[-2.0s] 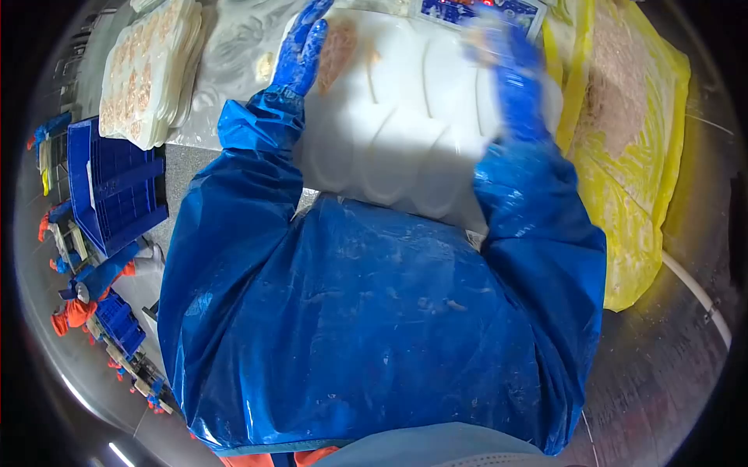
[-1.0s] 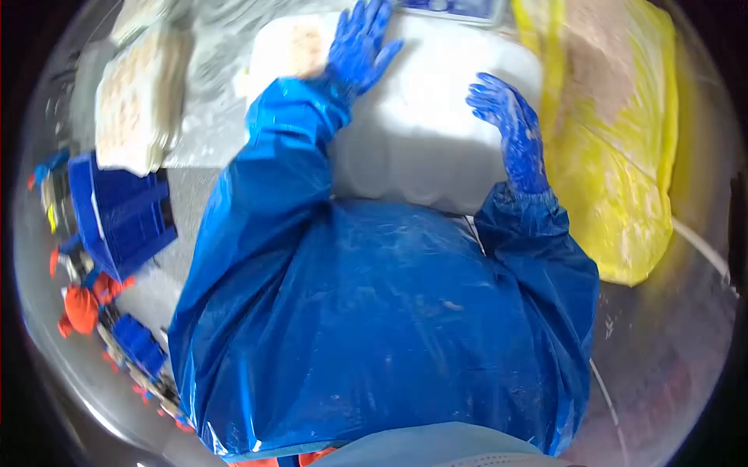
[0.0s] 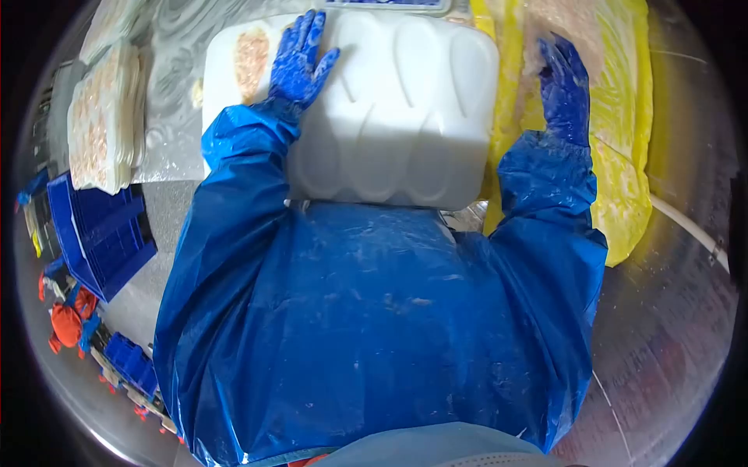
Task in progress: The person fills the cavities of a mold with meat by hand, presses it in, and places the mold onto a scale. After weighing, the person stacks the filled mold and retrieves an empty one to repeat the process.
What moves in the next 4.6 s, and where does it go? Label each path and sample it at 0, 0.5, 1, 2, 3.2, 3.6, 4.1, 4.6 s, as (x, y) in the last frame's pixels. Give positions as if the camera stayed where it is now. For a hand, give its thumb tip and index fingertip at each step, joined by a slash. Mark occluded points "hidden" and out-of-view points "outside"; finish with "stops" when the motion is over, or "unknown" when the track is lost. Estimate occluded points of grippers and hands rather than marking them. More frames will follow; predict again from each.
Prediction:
pink minced meat portion: (539, 56) (380, 59) (357, 59) (357, 59) (362, 57) (359, 54) (355, 51) (350, 47)
left hand: (333, 50)/(321, 14) (384, 76)/(380, 34) (341, 80)/(342, 41) (362, 90)/(353, 46) (369, 63)/(365, 21) (391, 70)/(387, 25) (376, 71)/(379, 32) (280, 90)/(276, 55)
right hand: (531, 49)/(532, 35) (402, 89)/(394, 78) (368, 107)/(368, 91) (529, 78)/(528, 70) (423, 53)/(417, 36) (541, 93)/(549, 83) (533, 67)/(540, 56) (519, 94)/(521, 76)

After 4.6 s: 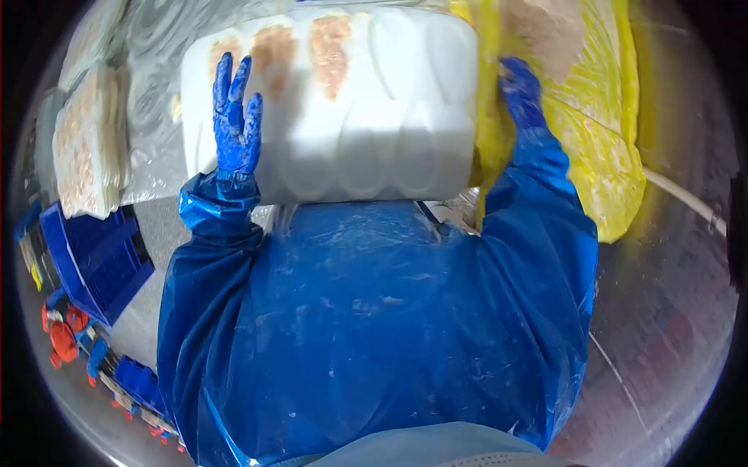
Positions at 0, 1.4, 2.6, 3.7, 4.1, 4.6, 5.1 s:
left hand: (259, 94)/(252, 59) (281, 85)/(282, 65) (293, 93)/(262, 55) (383, 71)/(366, 26) (343, 91)/(319, 49) (359, 92)/(348, 49) (355, 92)/(348, 49)
right hand: (502, 77)/(503, 58) (297, 90)/(294, 80) (338, 154)/(331, 145) (429, 60)/(424, 44) (531, 101)/(520, 90) (543, 90)/(536, 80) (515, 60)/(529, 47)

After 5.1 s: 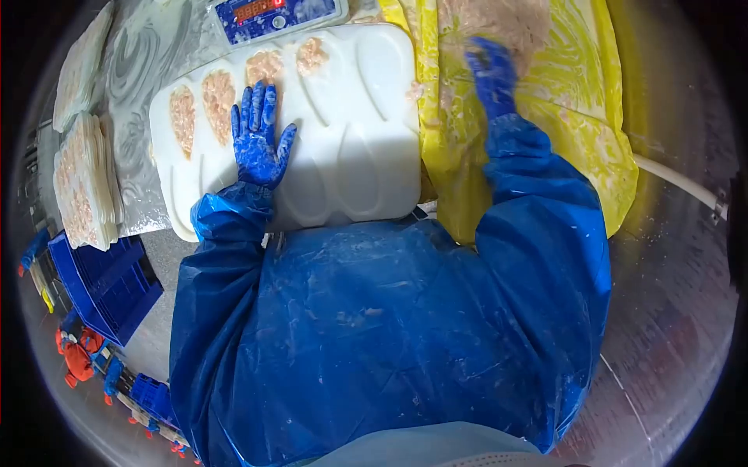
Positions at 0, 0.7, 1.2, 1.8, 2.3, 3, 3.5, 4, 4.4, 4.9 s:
pink minced meat portion: hidden (473, 33) (312, 67) (315, 72) stops
pink minced meat portion: hidden hidden hidden hidden hidden hidden (477, 46) (468, 39) (388, 87) (409, 75)
left hand: (290, 125)/(272, 86) (280, 128)/(257, 94) (322, 81)/(301, 43) (361, 62)/(331, 31) (303, 91)/(277, 56) (357, 98)/(340, 54) unknown
right hand: (464, 56)/(479, 40) (481, 27)/(479, 15) (386, 89)/(376, 74) (395, 110)/(380, 97) (398, 109)/(380, 96) (481, 68)/(482, 54) (461, 55)/(468, 35) (456, 43)/(453, 26) (405, 107)/(398, 83) (455, 108)/(443, 93)

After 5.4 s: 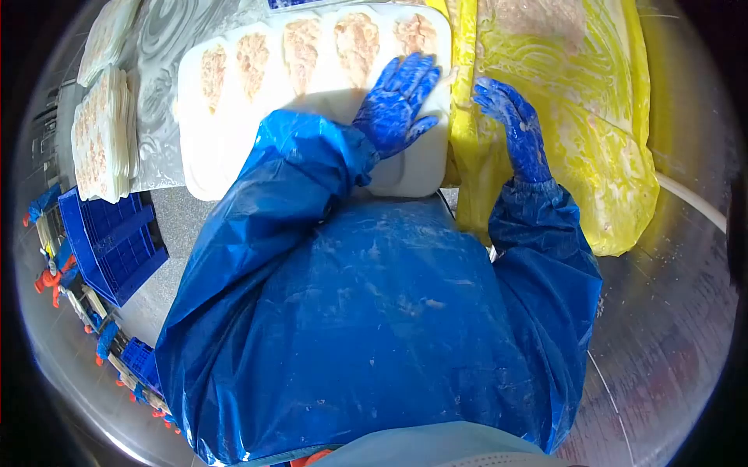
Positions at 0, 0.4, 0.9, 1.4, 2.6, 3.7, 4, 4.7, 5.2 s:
pink minced meat portion: (415, 39) (428, 40) (416, 65) stops
left hand: (440, 115)/(444, 68) (436, 72)/(430, 28) (334, 71)/(323, 32) (290, 112)/(277, 78) (278, 143)/(276, 114) (369, 171)/(372, 129) (364, 167)/(373, 128) (360, 163)/(373, 128) (352, 159)/(352, 121)
right hand: (495, 94)/(483, 81) (479, 52)/(484, 35) (477, 68)/(478, 51) (481, 15)/(481, 6) (405, 139)/(421, 107) (419, 9)/(417, 5) (424, 14)/(420, 11) (410, 37)/(401, 28) (410, 134)/(411, 110)

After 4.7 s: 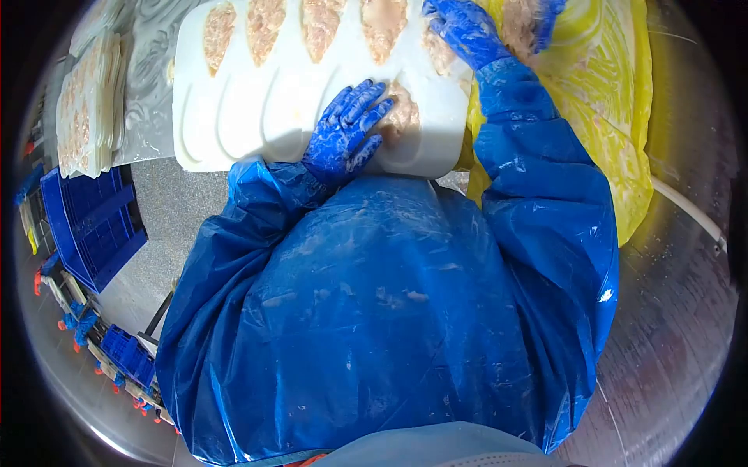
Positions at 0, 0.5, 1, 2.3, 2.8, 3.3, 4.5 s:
pink minced meat portion: hidden hidden hidden (495, 68) (411, 88) (342, 115) (342, 115)
left hand: (377, 135)/(395, 99) (369, 130)/(377, 89) (403, 151)/(425, 109) (258, 84)/(240, 53) (377, 122)/(366, 74) (345, 97)/(331, 56) (220, 122)/(216, 95)
right hand: (436, 16)/(429, 6) (434, 109)/(439, 85) (411, 172)/(424, 134) (483, 85)/(487, 61) (378, 169)/(380, 148) (387, 184)/(380, 166) (517, 44)/(521, 19)

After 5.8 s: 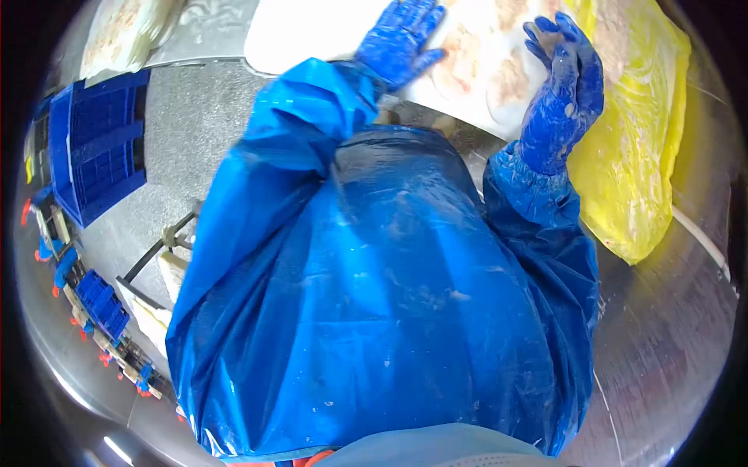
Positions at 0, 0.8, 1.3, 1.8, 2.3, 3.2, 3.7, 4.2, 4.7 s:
pink minced meat portion: (459, 60) (459, 60) (459, 60) (462, 60) (464, 60) (453, 53) (447, 50) (458, 66) (458, 66)
pink minced meat portion: hidden (424, 33) (424, 33) (424, 33) hidden hidden (405, 44) (403, 40) (402, 36)
left hand: (437, 50)/(436, 7) (445, 133)/(477, 91) (448, 112)/(461, 62) (481, 87)/(494, 44) (456, 69)/(462, 21) (427, 50)/(434, 8) (402, 49)/(404, 4) (358, 108)/(354, 61) (388, 116)/(400, 72)
right hand: (563, 49)/(561, 23) (488, 116)/(507, 79) (505, 57)/(526, 33) (486, 96)/(522, 66) (462, 89)/(498, 50) (428, 59)/(452, 22) (451, 47)/(474, 15) (385, 54)/(414, 11) (414, 95)/(412, 81)

